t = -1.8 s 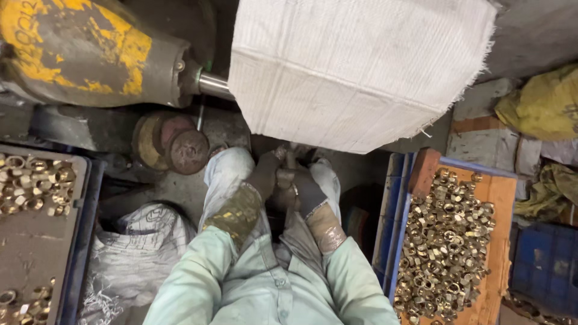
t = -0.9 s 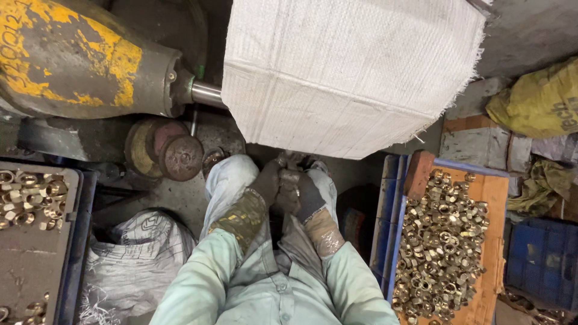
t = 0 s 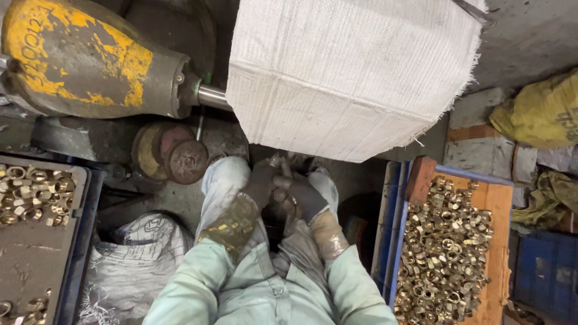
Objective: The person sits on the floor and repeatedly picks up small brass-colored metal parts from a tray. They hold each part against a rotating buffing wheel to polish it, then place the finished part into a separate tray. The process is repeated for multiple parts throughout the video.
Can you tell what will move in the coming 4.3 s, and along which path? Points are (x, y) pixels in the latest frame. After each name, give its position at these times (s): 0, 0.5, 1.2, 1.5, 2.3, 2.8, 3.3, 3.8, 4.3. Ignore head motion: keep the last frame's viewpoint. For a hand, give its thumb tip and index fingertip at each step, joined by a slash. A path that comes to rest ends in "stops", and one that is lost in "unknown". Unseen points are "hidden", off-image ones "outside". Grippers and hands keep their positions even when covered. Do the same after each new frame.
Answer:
metal holding rod: (287, 173) (292, 169) (286, 171) (291, 169) (263, 247) (217, 249) (277, 204) (293, 178) (263, 254)
brass hex nut: hidden hidden hidden hidden (252, 229) (196, 238) (275, 182) (267, 205) (257, 234)
left hand: (275, 157)/(284, 165) (280, 162)/(287, 169) (276, 154)/(285, 161) (279, 157)/(287, 166) (226, 243)/(236, 202) (194, 258)/(197, 214) (268, 182)/(278, 181) (278, 156)/(286, 164) (247, 238)/(262, 216)
right hand: (283, 174)/(280, 180) (291, 169)/(292, 177) (281, 176)/(277, 173) (289, 175)/(288, 178) (254, 273)/(247, 254) (219, 279)/(201, 252) (269, 215)/(264, 201) (289, 175)/(287, 173) (260, 285)/(249, 262)

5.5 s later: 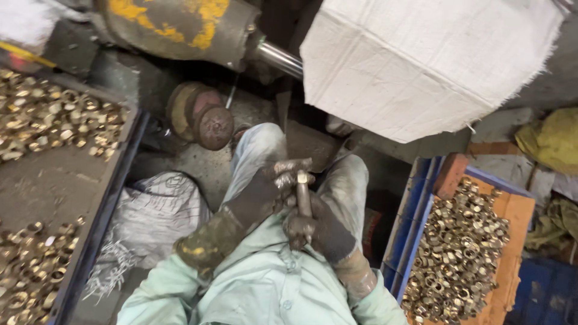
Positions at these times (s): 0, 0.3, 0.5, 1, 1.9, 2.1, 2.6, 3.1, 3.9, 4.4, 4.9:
metal holding rod: (303, 199) (334, 161) (341, 154) (327, 163) (329, 188) (319, 216) (311, 220) (267, 217) (219, 220) (234, 207) (235, 216)
brass hex nut: (303, 178) (311, 166) (316, 159) (326, 146) (327, 168) (319, 196) (310, 198) (255, 198) (184, 207) hidden hidden
left hand: (293, 178)/(307, 163) (324, 144)/(329, 148) (323, 146)/(329, 151) (318, 145)/(326, 145) (321, 167)/(333, 164) (312, 195)/(331, 188) (304, 196)/(321, 188) (237, 214)/(251, 176) (183, 217)/(193, 190) (48, 251)/(40, 236) (81, 210)/(99, 189)
right hand: (297, 226)/(289, 207) (325, 162)/(322, 153) (335, 155)/(339, 147) (314, 172)/(316, 160) (319, 211)/(322, 192) (304, 233)/(320, 192) (295, 237)/(308, 193) (257, 239)/(259, 200) (219, 249)/(222, 222) (232, 235)/(234, 215) (231, 244)/(235, 226)

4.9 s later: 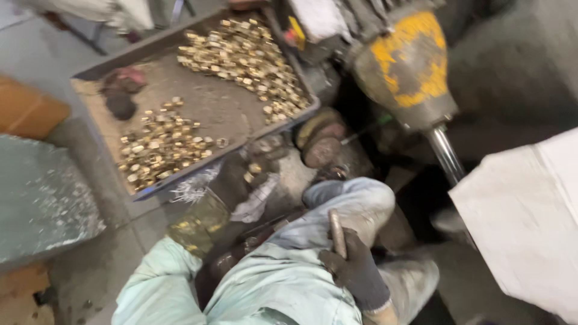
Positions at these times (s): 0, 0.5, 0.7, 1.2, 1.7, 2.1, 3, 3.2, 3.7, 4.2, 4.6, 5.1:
metal holding rod: (338, 235) (373, 262) (382, 258) (397, 281) (380, 304) (388, 299) (395, 263) (394, 270) (410, 277) (412, 283) (406, 282) (424, 285)
reddish polishing compound bar: outside outside outside outside outside outside (413, 255) (431, 284) outside outside stops
brass hex nut: hidden (360, 213) (375, 227) (405, 261) (395, 293) (403, 282) (412, 249) (411, 256) (422, 256) (425, 267) (418, 267) (442, 276)
brass hex nut: (250, 175) (345, 221) (357, 233) (386, 257) (372, 284) (381, 281) (391, 245) (389, 252) (400, 260) (384, 230) (374, 233) hidden
left hand: (257, 146)/(277, 142) (369, 198)/(380, 202) (379, 210)/(392, 217) (411, 243)/(431, 233) (398, 294)/(406, 296) (416, 283)/(423, 287) (416, 239)/(426, 238) (419, 245)/(427, 244) (431, 249)/(439, 247) (407, 236)/(413, 232) (390, 244)/(399, 222) (410, 259)/(422, 258)
right hand: (321, 254)/(328, 242) (354, 282)/(358, 263) (368, 277)/(374, 249) (381, 288)/(384, 272) outside outside (417, 248)/(429, 237) (432, 280)/(460, 281) outside (406, 294)/(411, 270) (400, 300)/(396, 269) (415, 291)/(418, 270)

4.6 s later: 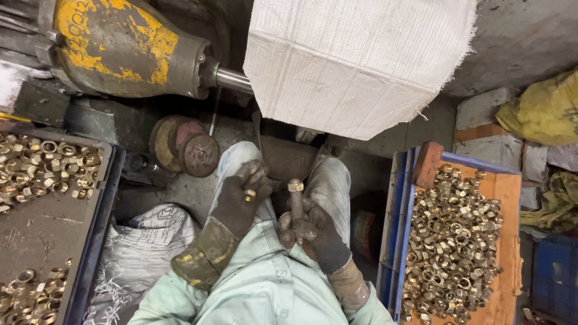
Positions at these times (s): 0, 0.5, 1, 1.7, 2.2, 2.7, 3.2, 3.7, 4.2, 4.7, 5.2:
metal holding rod: (297, 206) (302, 198) (301, 198) (303, 160) (301, 158) (304, 156) (305, 156) (304, 152) (303, 159) (305, 153) (308, 156)
brass hex nut: (295, 186) (308, 178) (306, 172) (300, 155) (297, 146) hidden hidden hidden hidden hidden hidden
left hand: (266, 190)/(261, 166) (282, 189)/(295, 175) (298, 167)/(314, 169) (295, 145)/(305, 151) (291, 148)/(298, 151) (292, 148)/(300, 150) (298, 146)/(295, 157) (291, 144)/(299, 152) (290, 145)/(299, 146) (297, 146)/(299, 155) (295, 147)/(301, 154)
right hand: (298, 225)/(289, 201) (298, 210)/(292, 190) (304, 205)/(294, 194) (296, 155)/(298, 155) (291, 167)/(290, 167) (297, 156)/(294, 147) (298, 156)/(301, 159) (296, 154)/(295, 151) (298, 157)/(295, 148) (297, 154)/(303, 158) (310, 156)/(308, 159)

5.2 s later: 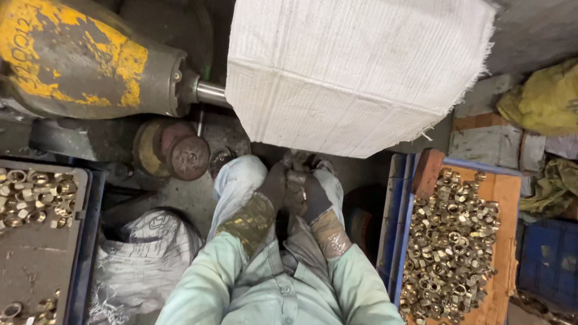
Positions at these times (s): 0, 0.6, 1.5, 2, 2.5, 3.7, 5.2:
metal holding rod: (299, 173) (297, 174) (298, 170) (293, 171) (297, 171) (187, 260) (203, 276)
left hand: (284, 159)/(292, 167) (287, 157)/(286, 172) (284, 156)/(290, 169) (283, 155)/(282, 174) (282, 156)/(290, 169) (97, 254)/(98, 237) (188, 263)/(200, 239)
right hand: (300, 173)/(299, 177) (301, 174)/(295, 179) (292, 170)/(295, 178) (288, 173)/(286, 171) (299, 169)/(291, 169) (189, 281)/(180, 269) (197, 295)/(184, 272)

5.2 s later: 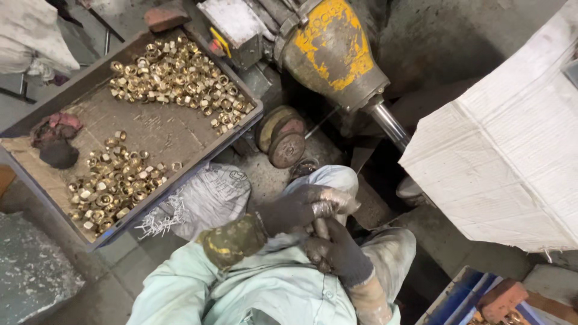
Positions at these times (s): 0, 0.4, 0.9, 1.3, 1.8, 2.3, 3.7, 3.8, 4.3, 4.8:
metal holding rod: (322, 230) (340, 243) (354, 279) (365, 273) (350, 235) (359, 240) (384, 244) (384, 237) (389, 209) (392, 210)
reddish polishing compound bar: (502, 300) (502, 300) (503, 279) (469, 301) (375, 224) (390, 239) (500, 294) stops
brass hex nut: (320, 209) (348, 222) (364, 262) (377, 250) (358, 213) (370, 220) (394, 223) (393, 219) hidden hidden
left hand: (332, 212)/(347, 202) (358, 222)/(377, 218) (380, 258)/(393, 258) (385, 242)/(395, 236) (368, 207)/(372, 198) (375, 212)/(388, 204) (389, 217)/(396, 225) (388, 214)/(391, 224) (380, 196)/(384, 208) (375, 198)/(380, 206)
right hand: (311, 240)/(307, 219) (328, 260)/(346, 259) (499, 274)/(516, 298) (475, 301)/(493, 299) (373, 217)/(372, 208) (392, 231)/(392, 226) (380, 246)/(373, 237) (379, 236)/(374, 231) (382, 210)/(383, 203) (385, 206)/(385, 208)

